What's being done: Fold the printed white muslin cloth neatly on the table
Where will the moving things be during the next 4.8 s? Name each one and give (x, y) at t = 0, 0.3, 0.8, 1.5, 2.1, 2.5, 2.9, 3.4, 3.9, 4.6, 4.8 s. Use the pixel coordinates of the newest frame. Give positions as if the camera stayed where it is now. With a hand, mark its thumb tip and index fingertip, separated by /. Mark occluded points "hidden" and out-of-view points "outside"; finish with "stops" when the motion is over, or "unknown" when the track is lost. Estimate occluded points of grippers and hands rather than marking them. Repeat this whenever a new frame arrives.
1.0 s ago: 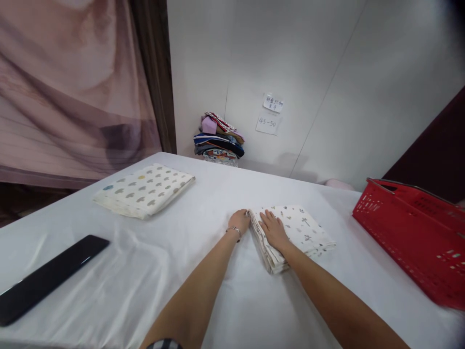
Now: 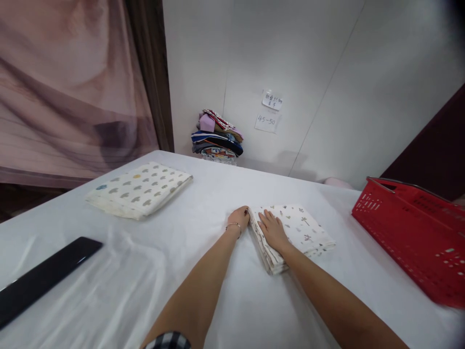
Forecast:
left hand: (248, 214)/(249, 209) (246, 210)/(247, 210) (244, 210)/(247, 208) (243, 217)/(246, 206) (246, 230)/(257, 217) (249, 234)/(259, 221) (255, 252)/(266, 240) (253, 252)/(266, 241) (254, 253)/(266, 240) (269, 272)/(289, 260) (265, 260)/(276, 253)
right hand: (260, 223)/(259, 215) (260, 222)/(258, 214) (259, 224)/(257, 215) (259, 224)/(256, 215) (265, 242)/(258, 234) (270, 265)/(265, 245) (270, 268)/(267, 246) (323, 246)/(316, 240) (318, 234)/(320, 237) (327, 229)/(327, 227) (327, 228)/(333, 222)

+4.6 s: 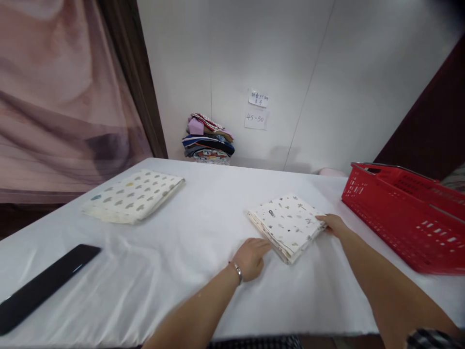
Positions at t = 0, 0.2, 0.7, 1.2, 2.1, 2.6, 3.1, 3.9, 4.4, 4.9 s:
white muslin cloth with small prints: (288, 224) (287, 223) (290, 222) (286, 223) (261, 236) (263, 237) (249, 218) (247, 214) stops
left hand: (258, 259)/(276, 246) (255, 249)/(265, 242) (249, 213)/(246, 211) (253, 216)/(251, 212) (235, 224)/(228, 225) (235, 231)/(234, 223) (223, 218)/(219, 212) (216, 216)/(217, 215) (215, 240)/(214, 227) (213, 235)/(216, 229)
right hand: (316, 216)/(317, 215) (316, 215)/(322, 209) (265, 226)/(264, 217) (263, 230)/(260, 221) (271, 207)/(273, 200) (273, 211)/(273, 208) (255, 193)/(255, 187) (256, 235)/(253, 231) (252, 246)/(246, 234) (256, 242)/(250, 234)

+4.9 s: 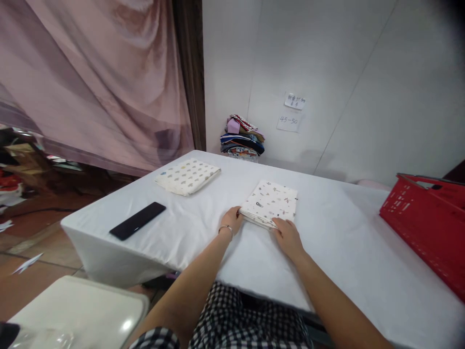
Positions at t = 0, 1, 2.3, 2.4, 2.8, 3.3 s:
left hand: (240, 215)/(243, 211) (241, 213)/(242, 212) (238, 215)/(246, 206) (239, 215)/(246, 206) (263, 218)/(265, 212) (262, 218)/(264, 213)
right hand: (276, 228)/(271, 220) (276, 229)/(270, 223) (275, 230)/(268, 221) (274, 231)/(268, 222) (274, 232)/(268, 222) (280, 208)/(280, 206)

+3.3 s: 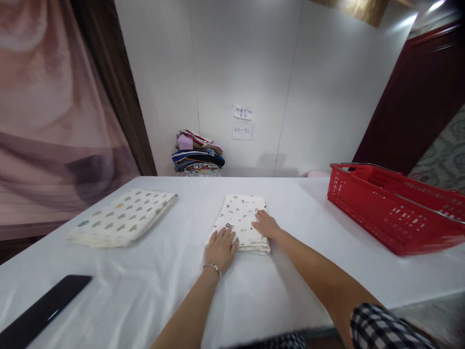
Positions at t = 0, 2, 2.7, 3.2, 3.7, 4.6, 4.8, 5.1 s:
left hand: (237, 242)/(237, 235) (237, 241)/(237, 235) (238, 242)/(238, 235) (234, 246)/(237, 241) (264, 249)/(263, 244) (266, 250)/(266, 244) (266, 245)/(263, 246) (266, 244)/(263, 245)
right hand: (252, 223)/(253, 220) (254, 207)/(256, 204) (246, 222)/(246, 219) (273, 239)/(267, 237) (275, 245)/(271, 241) (275, 250)/(270, 251) (274, 251)/(271, 252) (271, 253)/(269, 251)

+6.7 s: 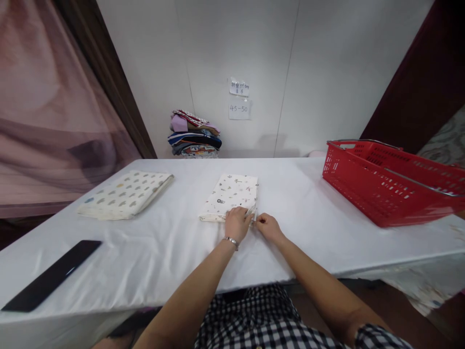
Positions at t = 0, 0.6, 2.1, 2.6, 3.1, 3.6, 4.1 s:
left hand: (252, 216)/(249, 216) (251, 224)/(251, 219) (251, 225)/(250, 219) (247, 217)/(245, 217) (246, 217)/(245, 216) (247, 220)/(246, 219) (249, 221)/(250, 220)
right hand: (256, 222)/(257, 225) (255, 221)/(256, 224) (256, 224)/(255, 224) (253, 223)/(253, 223) (252, 223)/(255, 224) (253, 223)/(255, 224) (255, 215)/(256, 215)

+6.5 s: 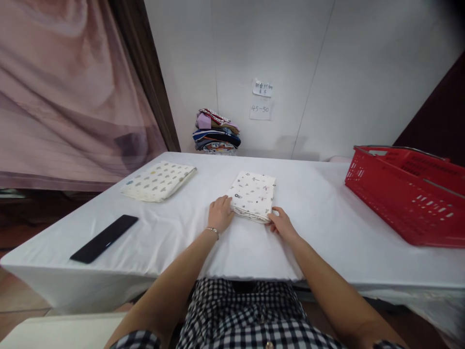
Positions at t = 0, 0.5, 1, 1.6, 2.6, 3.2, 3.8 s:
left hand: (232, 211)/(233, 200) (254, 214)/(257, 211) (255, 216)/(260, 209) (259, 216)/(261, 207) (261, 218)/(261, 216) (265, 219)/(266, 216) (254, 221)/(254, 213)

